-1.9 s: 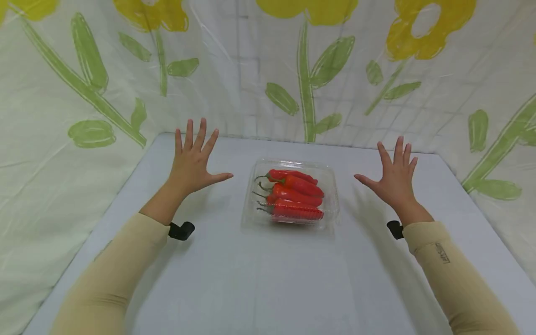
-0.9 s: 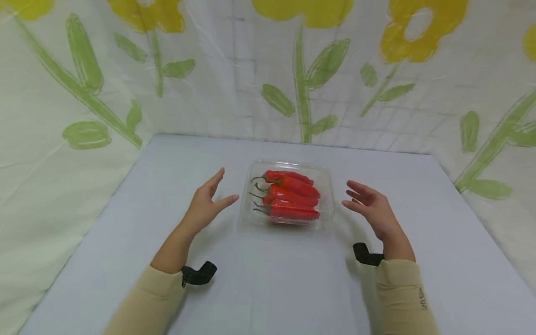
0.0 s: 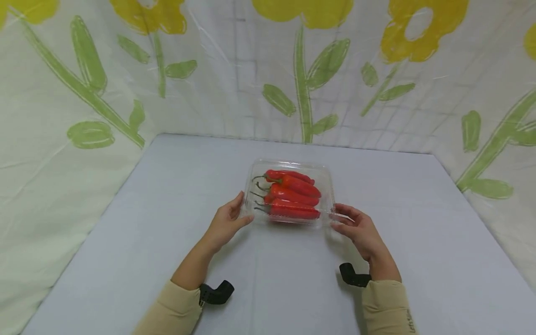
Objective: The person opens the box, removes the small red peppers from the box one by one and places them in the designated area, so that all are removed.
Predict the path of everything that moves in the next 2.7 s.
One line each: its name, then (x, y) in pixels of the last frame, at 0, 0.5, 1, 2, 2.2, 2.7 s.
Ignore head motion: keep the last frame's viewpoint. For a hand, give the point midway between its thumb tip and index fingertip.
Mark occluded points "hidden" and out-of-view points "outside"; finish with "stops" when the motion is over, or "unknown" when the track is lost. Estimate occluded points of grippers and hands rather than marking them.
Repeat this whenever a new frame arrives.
right hand: (330, 215) (330, 217) (329, 218) (328, 218) (328, 218) (310, 219)

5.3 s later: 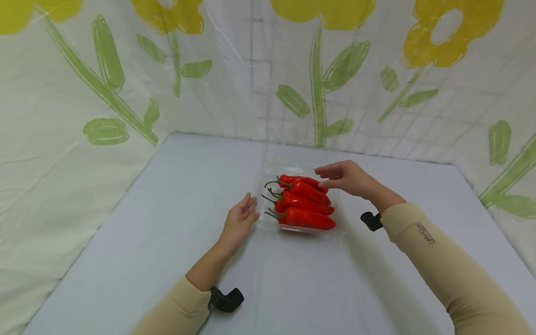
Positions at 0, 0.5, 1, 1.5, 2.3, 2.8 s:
red pepper: (309, 192) (309, 192) (308, 192) (307, 192) (307, 190) (319, 183)
right hand: (315, 179) (310, 185) (307, 192) (306, 194) (304, 191) (314, 181)

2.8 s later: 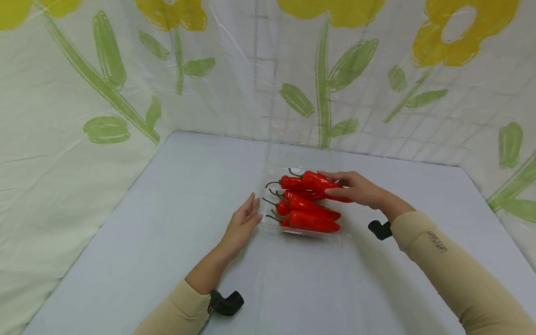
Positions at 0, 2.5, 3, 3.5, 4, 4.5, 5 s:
red pepper: (323, 185) (368, 171) (362, 172) (356, 172) stops
right hand: (318, 183) (368, 166) unknown

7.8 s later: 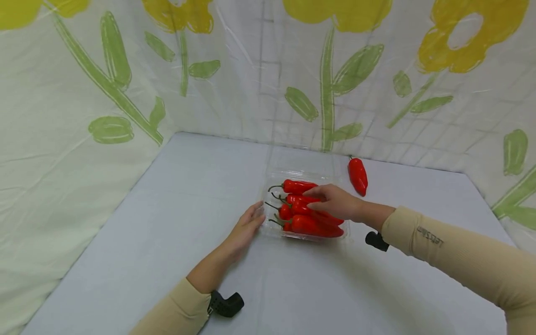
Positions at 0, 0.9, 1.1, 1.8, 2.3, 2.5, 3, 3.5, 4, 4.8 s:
red pepper: (314, 211) (312, 210) (312, 210) (311, 203) (313, 203) (314, 203) (324, 196) (343, 188) (361, 179) (379, 172)
right hand: (303, 204) (302, 212) (301, 210) (302, 203) (304, 203) (304, 202) (316, 193) (334, 183) (354, 172) (375, 163)

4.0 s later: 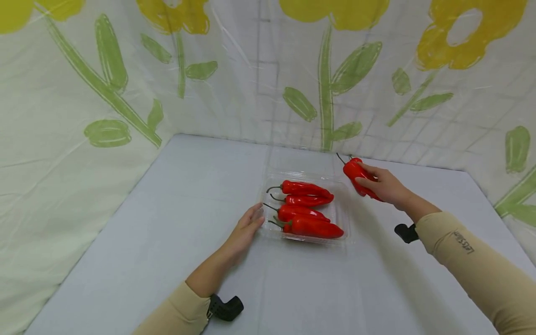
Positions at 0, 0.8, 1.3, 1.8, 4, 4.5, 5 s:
red pepper: (361, 179) (380, 171) (388, 169) hidden hidden (379, 177) (378, 177)
right hand: (354, 172) (375, 163) (387, 162) unknown

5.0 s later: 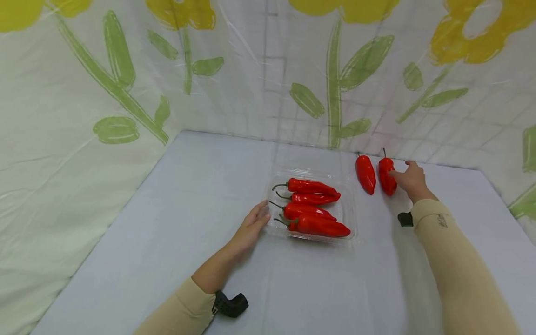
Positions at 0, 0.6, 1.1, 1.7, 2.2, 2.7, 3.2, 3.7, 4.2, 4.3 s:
right hand: (398, 168) (392, 167) (371, 167) (338, 185) (322, 202) (314, 217) (311, 223) (309, 227) stops

